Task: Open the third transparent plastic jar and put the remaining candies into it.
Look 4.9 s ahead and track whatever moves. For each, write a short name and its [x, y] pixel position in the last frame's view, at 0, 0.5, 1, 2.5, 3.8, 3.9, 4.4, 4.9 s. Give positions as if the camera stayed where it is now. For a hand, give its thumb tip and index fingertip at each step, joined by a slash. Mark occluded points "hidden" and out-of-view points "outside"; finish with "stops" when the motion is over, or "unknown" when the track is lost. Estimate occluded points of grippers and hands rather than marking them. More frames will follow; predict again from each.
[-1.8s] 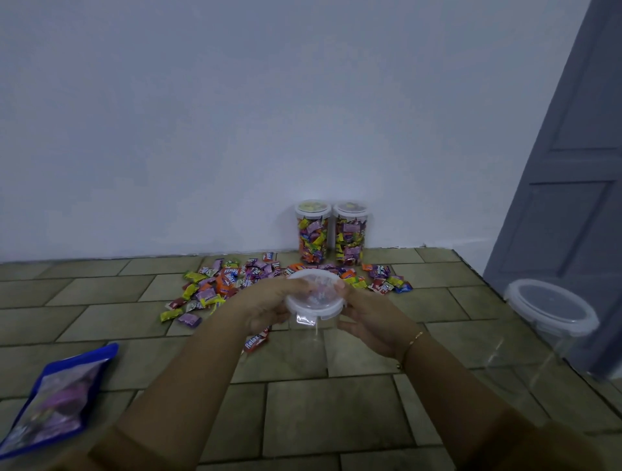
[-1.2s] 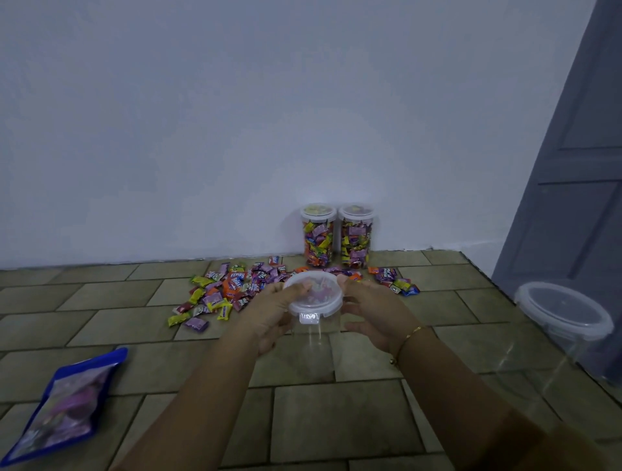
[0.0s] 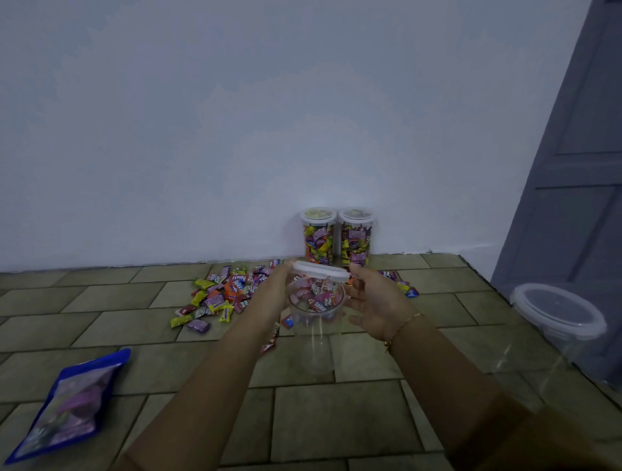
round white-rimmed jar lid: [321, 271] [373, 268] [372, 339] [385, 356] stops
handful of pink and red candies: hidden hidden hidden hidden [262, 342] [265, 338] [264, 247] [305, 265]
handful of candies with yellow wrappers: hidden hidden hidden [222, 308] [228, 310] [232, 311] [220, 306] [248, 240]
left hand: [295, 263]/[310, 267] [335, 265]/[340, 254] [326, 278]/[313, 253] [237, 306]/[213, 286] [228, 311]/[227, 299] [229, 314]/[231, 302] [229, 304]/[225, 307] [267, 234]/[273, 249]
right hand: [348, 269]/[346, 281] [391, 248]/[399, 246] [370, 345]/[362, 330] [224, 339]/[249, 307] [265, 342]/[251, 336] [266, 337]/[250, 330] [267, 251]/[250, 236] [316, 273]/[297, 257]

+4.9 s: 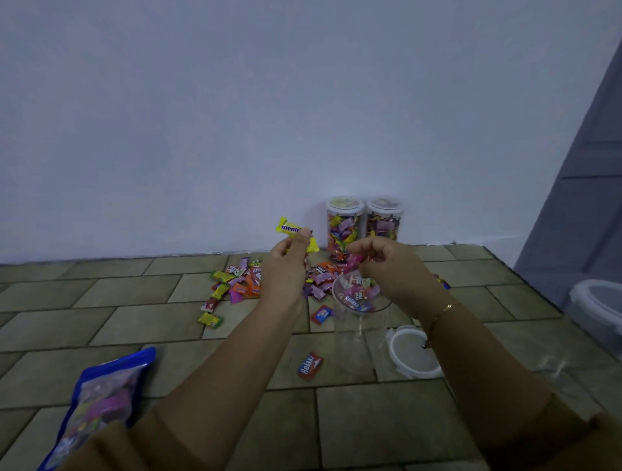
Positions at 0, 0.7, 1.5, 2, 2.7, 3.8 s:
handful of pink and red candies: [355, 260] [343, 350] [343, 350] hidden hidden hidden
handful of candies with yellow wrappers: [296, 233] [321, 235] [342, 337] stops
left hand: [309, 226]/[315, 242] [340, 219]/[342, 235] [350, 245]/[356, 250] [315, 304]/[325, 296] [302, 311]/[289, 285] [290, 323]/[289, 315]
right hand: [361, 268]/[346, 251] [373, 248]/[368, 244] [371, 273]/[362, 266] [371, 278]/[357, 267] [380, 275]/[350, 273] [341, 324]/[348, 309]

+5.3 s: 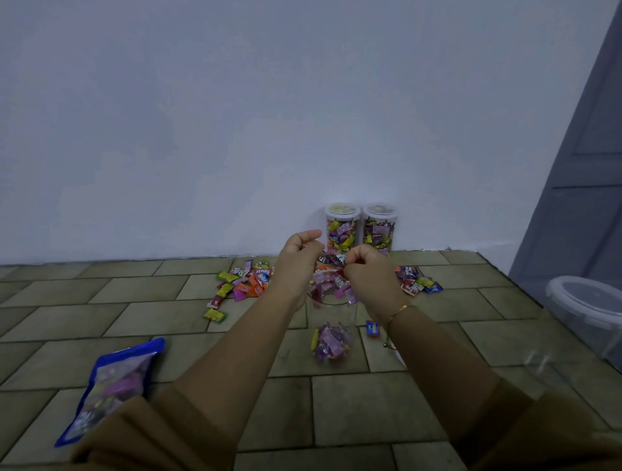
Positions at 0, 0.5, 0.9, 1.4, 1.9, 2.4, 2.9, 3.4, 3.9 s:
handful of red and blue candies: [320, 262] [317, 264] [334, 339] [334, 339] [334, 339] hidden hidden hidden hidden
handful of candies with orange wrapper: hidden hidden hidden hidden hidden [260, 288] [261, 297] [256, 279] [300, 247]
handful of candies with blue wrapper: hidden hidden [372, 330] [372, 331] hidden hidden hidden [371, 260] [347, 238]
left hand: [320, 244]/[323, 234] [320, 237]/[327, 229] [290, 238]/[303, 233] [272, 294]/[264, 287] [246, 305]/[216, 294] [273, 290]/[246, 281] [260, 302]/[264, 301] [262, 285]/[266, 277] [312, 253]/[311, 242]
right hand: [348, 268]/[347, 267] [351, 272]/[345, 265] [374, 261]/[371, 252] [369, 328]/[369, 327] [372, 309]/[376, 298] [357, 303]/[364, 287] [360, 314]/[355, 310] [368, 264]/[367, 260] [349, 246]/[351, 238]

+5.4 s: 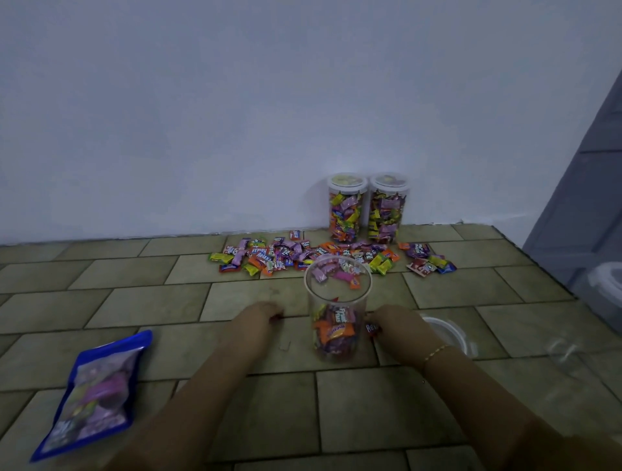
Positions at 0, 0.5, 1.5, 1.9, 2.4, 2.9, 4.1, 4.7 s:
clear plastic jar: [337, 307] [337, 307] [337, 307] [337, 307] [337, 307] [337, 307] [334, 316] [320, 311]
pink wrapped candy: [279, 315] [299, 251] [321, 337] hidden hidden hidden hidden hidden
handful of purple candies: hidden hidden hidden hidden [294, 282] [274, 279] [308, 237] [318, 317]
left hand: [270, 317]/[282, 305] [293, 242]/[295, 235] [309, 259]/[295, 250] [326, 280]/[306, 241] [300, 284]/[301, 282] [275, 281]/[280, 275] [324, 246]/[328, 237] [294, 253]/[313, 232]
right hand: [378, 326]/[361, 319] [380, 254]/[387, 219] [363, 279]/[369, 257] [337, 283]/[339, 242] [344, 291]/[341, 285] [361, 246]/[368, 247] [320, 304]/[343, 239] [309, 290]/[333, 241]

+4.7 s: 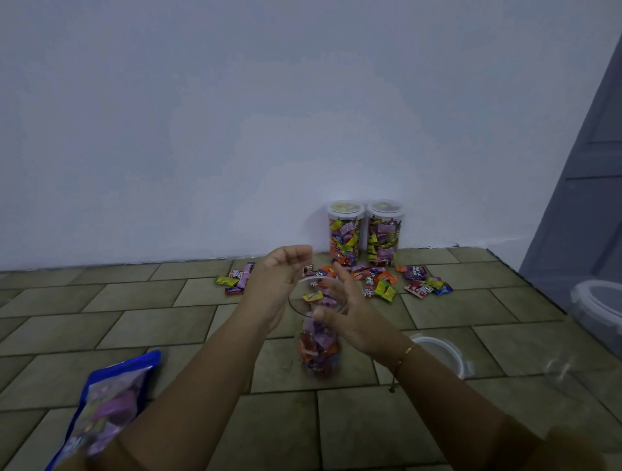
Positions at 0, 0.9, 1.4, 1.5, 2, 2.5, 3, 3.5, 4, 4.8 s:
clear plastic jar: [320, 328] [283, 302] [281, 304] [281, 303] [290, 304] [293, 311] [293, 313] [284, 313] [298, 296] [299, 296]
handful of purple and orange candies: hidden [331, 295] [326, 312] [330, 315] [351, 321] [318, 259] [305, 262] [292, 299] hidden hidden
left hand: [295, 273]/[312, 253] [313, 330]/[270, 285] [307, 333]/[273, 300] [307, 332]/[273, 300] [313, 339]/[282, 305] [315, 352]/[284, 316] [315, 353]/[284, 313] [312, 349]/[282, 308] [321, 329]/[285, 294] [321, 325]/[287, 293]
right hand: [308, 306]/[331, 261] [315, 314]/[346, 280] [313, 309]/[324, 299] [318, 311]/[329, 309] [335, 316]/[344, 321] [321, 223]/[316, 239] [280, 245]/[287, 260] [280, 283]/[280, 286] [332, 299]/[351, 273] [349, 297]/[357, 290]

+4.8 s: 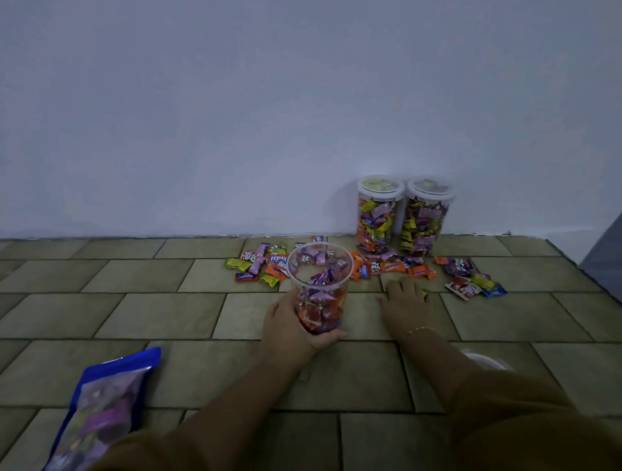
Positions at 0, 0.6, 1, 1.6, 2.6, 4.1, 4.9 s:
clear plastic jar: [320, 287] [314, 301] [301, 316] [309, 306] [288, 283] [289, 287] [293, 289]
left hand: [348, 333]/[307, 287] [344, 350]/[304, 303] [336, 358]/[300, 320] [338, 364]/[296, 309] [315, 319]/[273, 289] [312, 319]/[276, 292] [317, 325]/[283, 297]
right hand: [380, 293]/[388, 283] [362, 272]/[350, 267] [288, 295]/[278, 291] [355, 273]/[348, 275] [312, 292]/[325, 259] [280, 232]/[284, 241] [267, 234]/[277, 249]

